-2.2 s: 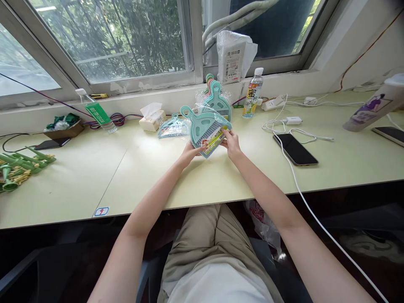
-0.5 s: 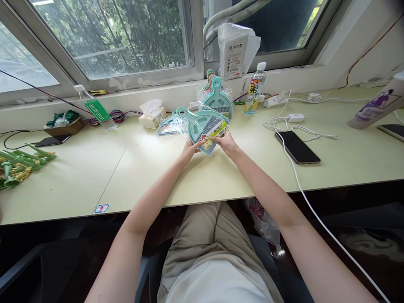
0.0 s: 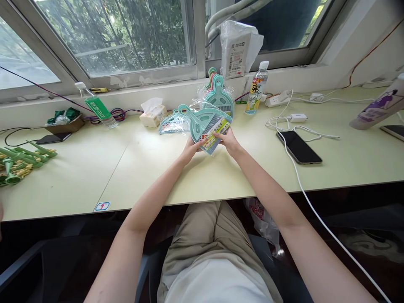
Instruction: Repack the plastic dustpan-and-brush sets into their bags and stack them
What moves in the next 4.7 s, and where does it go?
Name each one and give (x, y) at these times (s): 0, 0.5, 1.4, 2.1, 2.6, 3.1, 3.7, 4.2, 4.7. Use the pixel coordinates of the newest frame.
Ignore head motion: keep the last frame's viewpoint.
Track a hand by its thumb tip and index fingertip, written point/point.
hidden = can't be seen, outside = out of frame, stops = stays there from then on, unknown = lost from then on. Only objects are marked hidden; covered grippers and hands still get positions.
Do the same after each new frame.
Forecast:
right hand: (212, 133)/(220, 125) (218, 126)/(223, 127) (212, 137)/(219, 127) (220, 124)/(221, 127) (226, 121)/(224, 128) (215, 127)/(221, 123) (211, 138)/(221, 125) (211, 130)/(226, 118) (210, 128)/(222, 117)

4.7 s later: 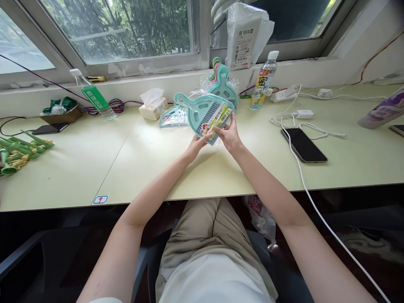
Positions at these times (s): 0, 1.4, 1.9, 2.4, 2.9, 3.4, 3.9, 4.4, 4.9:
bagged teal dustpan-and-brush set: (209, 115) (184, 135) (209, 115) (210, 115) (208, 117) (208, 118) (209, 118) (202, 118) (194, 123)
right hand: (213, 123)/(225, 111) (199, 146)/(199, 132) (211, 126)/(218, 119) (211, 130)/(218, 122) (210, 131)/(216, 124) (211, 131)/(217, 125) (212, 131)/(217, 126) (217, 125)/(217, 126) (220, 131)/(215, 120)

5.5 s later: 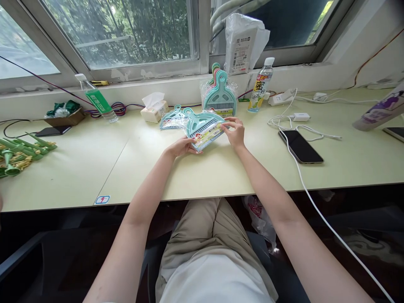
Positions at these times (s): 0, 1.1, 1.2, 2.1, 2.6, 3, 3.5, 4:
bagged teal dustpan-and-brush set: (205, 129) (211, 121) (212, 120) (204, 118) (205, 123) stops
left hand: (197, 142)/(199, 140) (202, 133)/(198, 126) (203, 133)/(204, 132) (191, 129)/(188, 121) (196, 130)/(187, 125) (202, 132)/(190, 122) (203, 134)/(198, 136) (200, 131)/(199, 138)
right hand: (221, 124)/(220, 126) (225, 126)/(228, 125) (226, 126)/(229, 124) (217, 127)/(223, 127) stops

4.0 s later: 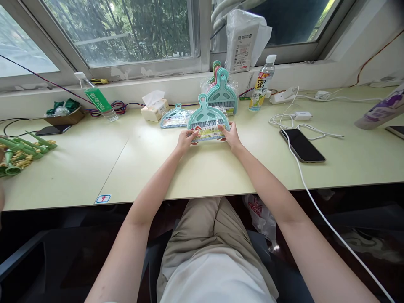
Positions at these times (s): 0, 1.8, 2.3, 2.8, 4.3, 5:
bagged teal dustpan-and-brush set: (208, 122) (203, 123) (186, 119) (173, 115) (178, 113) (176, 114)
left hand: (201, 130)/(199, 136) (191, 131)/(189, 128) unknown
right hand: (217, 124)/(225, 124) (213, 128)/(220, 127) (212, 135)/(214, 135) (208, 140)/(210, 140) (213, 140)/(211, 137) (213, 138)/(210, 136)

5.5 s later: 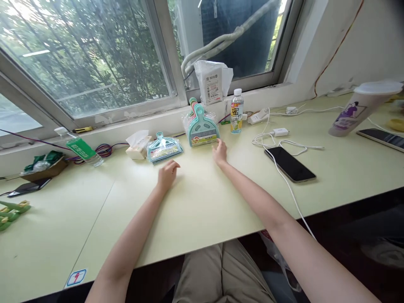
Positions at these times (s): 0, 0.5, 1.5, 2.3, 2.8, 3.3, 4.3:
teal plastic dustpan: (203, 130) (203, 130) (193, 167) (176, 163) (180, 164) (178, 165) (187, 157)
small teal hand brush: (203, 130) (203, 130) (191, 166) (175, 162) (178, 163) (177, 163) (186, 156)
clear plastic bag: (203, 131) (203, 131) (193, 171) (179, 165) (181, 167) (180, 167) (183, 160)
colorful paper label strip: (205, 141) (205, 141) (197, 176) (182, 168) (185, 171) (184, 171) (194, 164)
left hand: (174, 167)/(180, 168) (178, 170)/(183, 173) (183, 164)/(184, 163) (166, 164)/(166, 162) (169, 164)/(169, 163) (168, 163)/(169, 161) (169, 160)/(170, 156)
right hand: (214, 147)/(216, 140) (219, 139)/(220, 139) (211, 160)/(211, 156) (204, 152)/(205, 144) (202, 147)/(204, 140) (194, 159)/(192, 161) (195, 160)/(200, 154)

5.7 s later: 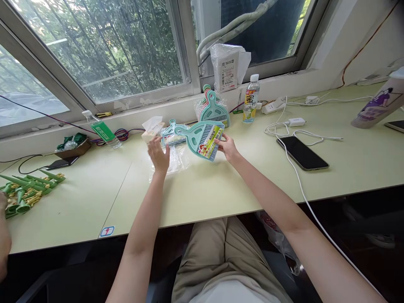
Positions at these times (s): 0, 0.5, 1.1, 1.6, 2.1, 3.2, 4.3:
teal plastic dustpan: (203, 139) (201, 145) (207, 154) (214, 159) (208, 155) (205, 159) (205, 159)
small teal hand brush: (202, 138) (201, 145) (205, 153) (209, 156) hidden (240, 155) (240, 155)
clear plastic bag: (172, 160) (160, 164) stops
colorful paper label strip: (211, 142) (224, 132) (268, 145) stops
left hand: (168, 144)/(164, 138) (191, 149)/(192, 147) (198, 152)/(201, 152) (199, 148)/(203, 144) (192, 150)/(198, 147) (186, 151)/(190, 152) (191, 154)/(189, 156)
right hand: (213, 139)/(216, 135) (228, 133)/(225, 135) (212, 142)/(210, 144) (212, 141)/(211, 148) unknown

